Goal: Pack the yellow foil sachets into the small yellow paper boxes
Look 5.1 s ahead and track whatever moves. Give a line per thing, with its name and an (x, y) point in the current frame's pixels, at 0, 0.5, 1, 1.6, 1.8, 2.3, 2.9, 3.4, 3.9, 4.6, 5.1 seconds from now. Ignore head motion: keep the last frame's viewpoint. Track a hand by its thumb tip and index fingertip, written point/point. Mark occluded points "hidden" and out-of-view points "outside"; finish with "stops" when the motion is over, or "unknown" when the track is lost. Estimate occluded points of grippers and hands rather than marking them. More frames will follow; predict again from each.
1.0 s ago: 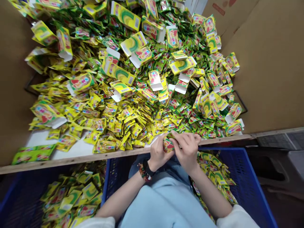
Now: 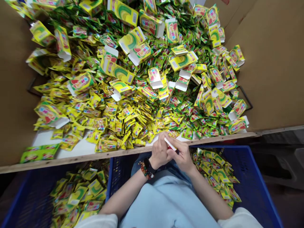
small yellow paper box: (155, 77) (155, 77) (155, 77) (155, 77) (155, 77) (155, 77) (167, 142) (171, 140) (167, 139) (168, 142) (168, 140)
bunch of yellow-green foil sachets: hidden hidden (174, 132) (172, 133) (172, 133) (186, 135) (181, 128) (180, 138) hidden hidden hidden
left hand: (174, 147)/(168, 132) (172, 147)/(169, 133) (162, 126)/(163, 124) (171, 134)/(174, 130) (170, 135)/(170, 130) (149, 93)/(154, 95) (159, 145)/(160, 146) (172, 142)/(171, 131) (169, 142)/(165, 129) (172, 146)/(169, 131) (172, 145)/(169, 132)
right hand: (167, 147)/(163, 135) (166, 148)/(161, 135) (190, 135)/(185, 128) (171, 137)/(168, 131) (170, 136)/(171, 127) (188, 133)/(189, 129) (182, 124)/(180, 121) (182, 134)/(174, 134) (167, 142)/(163, 136) (169, 141)/(166, 135) (169, 148)/(164, 135)

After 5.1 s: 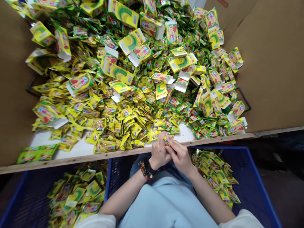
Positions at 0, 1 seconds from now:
left hand: (171, 147)/(169, 133) (153, 134)/(154, 131)
right hand: (168, 149)/(163, 137) (167, 127)/(164, 125)

